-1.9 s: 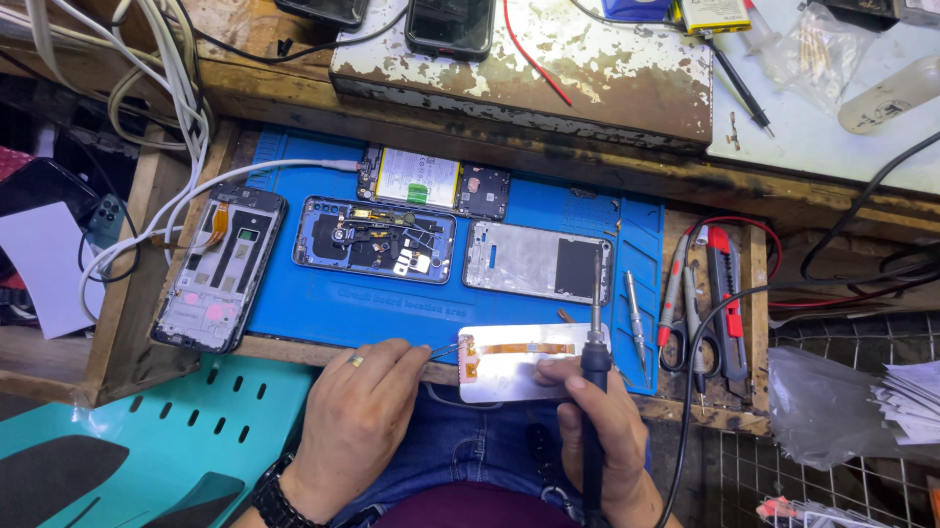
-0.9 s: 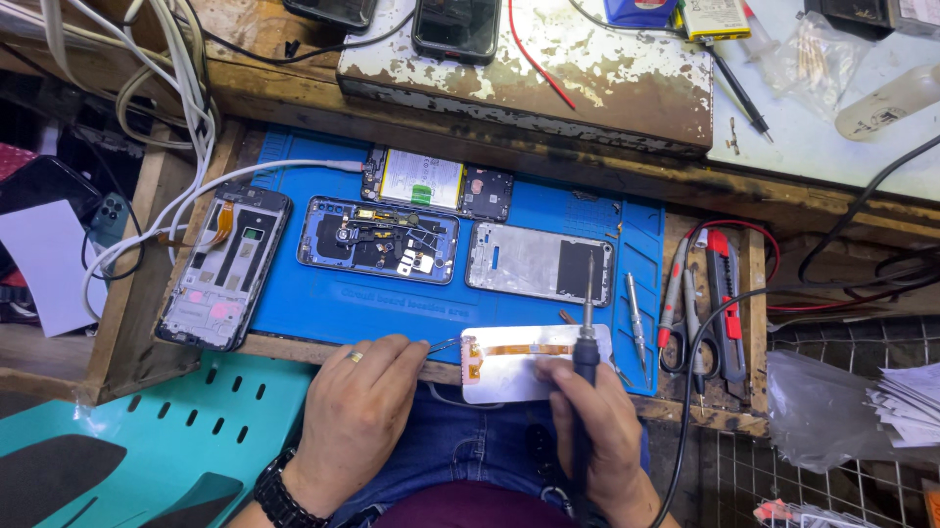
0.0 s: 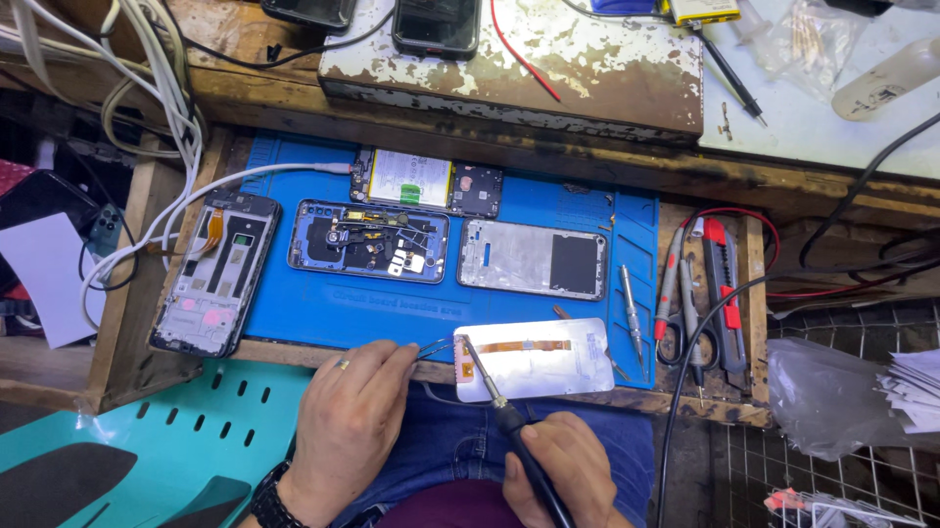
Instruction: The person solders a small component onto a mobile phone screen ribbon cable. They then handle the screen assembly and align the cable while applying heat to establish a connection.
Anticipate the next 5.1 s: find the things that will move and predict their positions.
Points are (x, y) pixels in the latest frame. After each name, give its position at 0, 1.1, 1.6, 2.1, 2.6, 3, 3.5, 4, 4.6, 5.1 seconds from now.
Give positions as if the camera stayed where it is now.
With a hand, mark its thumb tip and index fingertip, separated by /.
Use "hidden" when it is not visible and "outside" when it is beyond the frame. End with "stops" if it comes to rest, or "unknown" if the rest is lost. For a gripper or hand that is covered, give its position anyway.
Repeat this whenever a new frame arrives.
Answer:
black-handled soldering iron: (510, 422) (532, 426) (583, 388) (599, 385) (585, 401) (558, 419) (548, 430) (541, 439) (536, 441) (527, 438)
silver-backed phone screen with orange ribbon cable: (533, 359) (533, 359) (534, 361) (522, 370) (509, 376) (502, 378) (500, 380) stops
thin blue and black wires: (432, 348) (438, 346) (441, 351) (440, 354) (433, 352) (433, 342) (435, 334) (444, 330) (452, 325) (452, 319)
left hand: (406, 375)/(410, 347) (422, 374)/(420, 350) (430, 385)/(423, 362) (431, 385)/(426, 364) (423, 384)/(419, 361) (423, 375)/(419, 351) (423, 357)/(419, 340) (427, 352)/(425, 336) (439, 343)/(436, 332) (434, 335)/(432, 328)
right hand: (511, 451)/(529, 429) (527, 456)/(553, 437) (558, 417)/(572, 398) (565, 413)/(584, 386) (539, 426)/(566, 408) (515, 439)/(540, 431) (506, 442)/(529, 443) (504, 451)/(522, 455) (499, 453)/(516, 458) (496, 456)/(508, 459)

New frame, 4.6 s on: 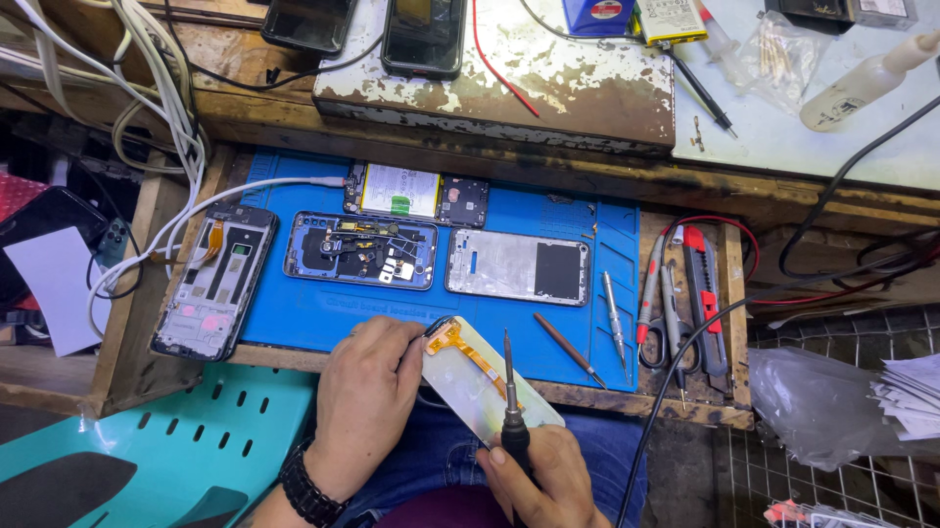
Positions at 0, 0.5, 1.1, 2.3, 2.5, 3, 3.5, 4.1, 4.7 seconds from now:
black-handled soldering iron: (515, 437) (506, 434) (538, 403) (533, 278) (532, 278) (529, 280) (527, 281) (527, 281) (546, 270)
left hand: (423, 343)/(421, 333) (418, 336)/(418, 330) (415, 333)/(413, 327) stops
right hand: (481, 451)/(493, 452) (478, 453)/(486, 453) (526, 451)/(537, 420) (548, 274)/(540, 262) (545, 274)/(537, 263) (540, 276)/(533, 265) (539, 277)/(531, 266) (539, 277)/(531, 267) (567, 272)/(555, 258)

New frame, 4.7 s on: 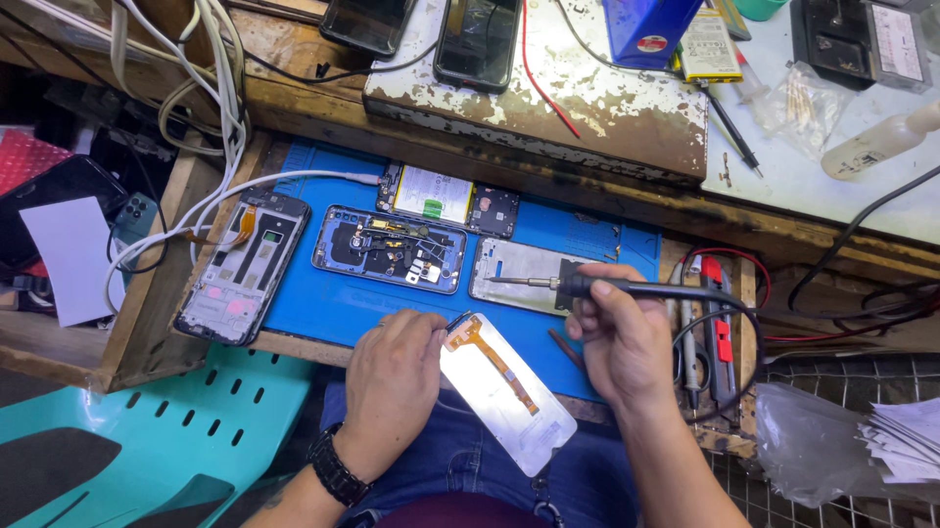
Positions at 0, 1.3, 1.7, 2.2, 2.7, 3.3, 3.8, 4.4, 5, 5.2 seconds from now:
black-handled soldering iron: (579, 285) (584, 381) stops
silver-backed phone screen with orange ribbon cable: (505, 393) (547, 381) stops
thin blue and black wires: (458, 320) (450, 351) (452, 362) (463, 363) (465, 361) (463, 360) (466, 360) (468, 359) (467, 359) (460, 362)
left hand: (440, 335)/(441, 328) (428, 373)/(432, 356) (431, 384)/(436, 362) (438, 385)/(444, 366) (441, 385)/(447, 366) (439, 382)/(445, 363) (441, 381)/(450, 361) (444, 380)/(452, 363) (439, 380)/(447, 363) (436, 384)/(443, 364)
right hand: (599, 289)/(587, 274) (577, 431)/(571, 386) (569, 425)/(575, 382) stops

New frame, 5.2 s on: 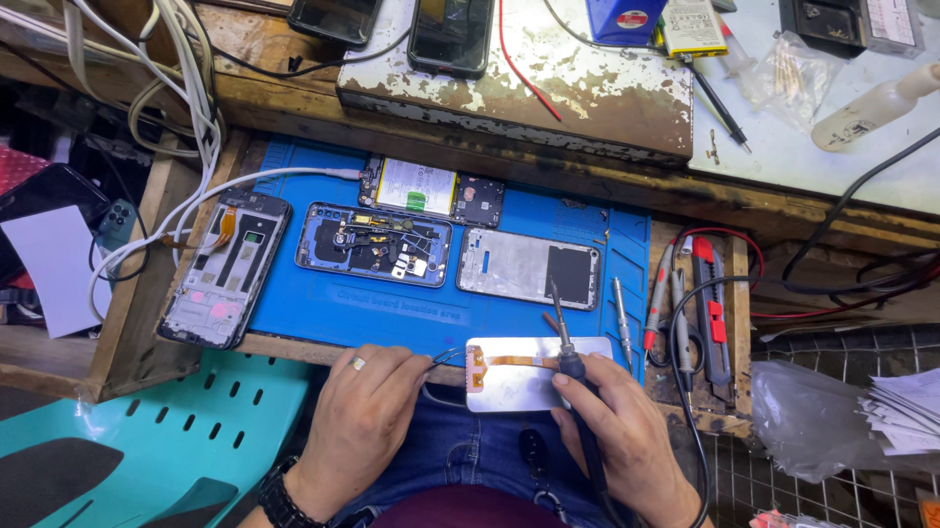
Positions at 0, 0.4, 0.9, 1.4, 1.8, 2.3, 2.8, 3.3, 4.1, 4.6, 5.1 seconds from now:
black-handled soldering iron: (573, 368) (571, 368) (572, 367) (572, 368) (571, 370) (567, 407) (541, 416) (534, 416) (549, 413) (541, 409) (539, 409)
right hand: (557, 410)/(559, 374) (556, 411)/(559, 376) (555, 411)/(560, 375) (555, 410)/(558, 375) (555, 411)/(560, 376) (571, 443)/(586, 402) (552, 444)/(563, 406) (546, 440)/(558, 407) (563, 432)/(583, 419) (555, 428)/(574, 419) (553, 429)/(572, 419)

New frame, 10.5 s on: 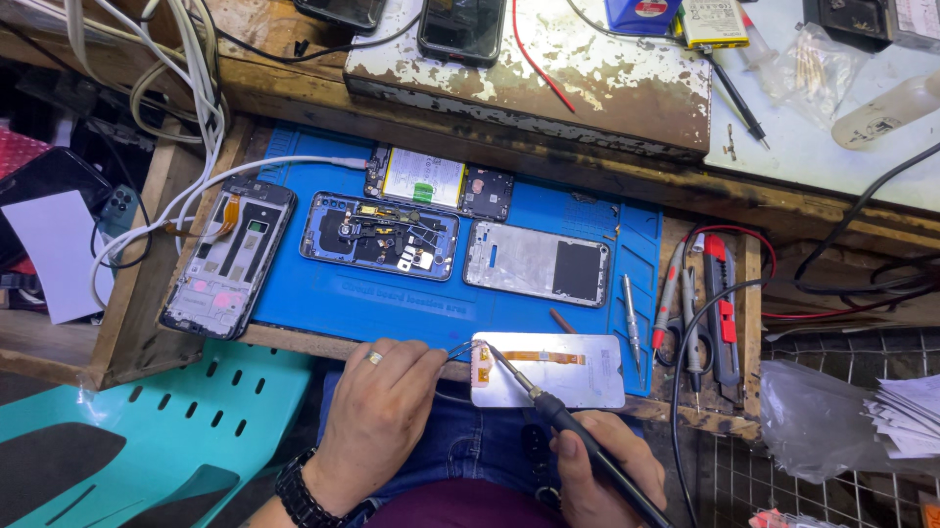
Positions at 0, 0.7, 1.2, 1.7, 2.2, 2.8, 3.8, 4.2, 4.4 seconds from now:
black-handled soldering iron: (551, 409) (538, 419) (529, 426) stops
right hand: (564, 433)/(585, 419) (543, 448)/(571, 430) (531, 455)/(559, 438) (528, 453)/(551, 436) stops

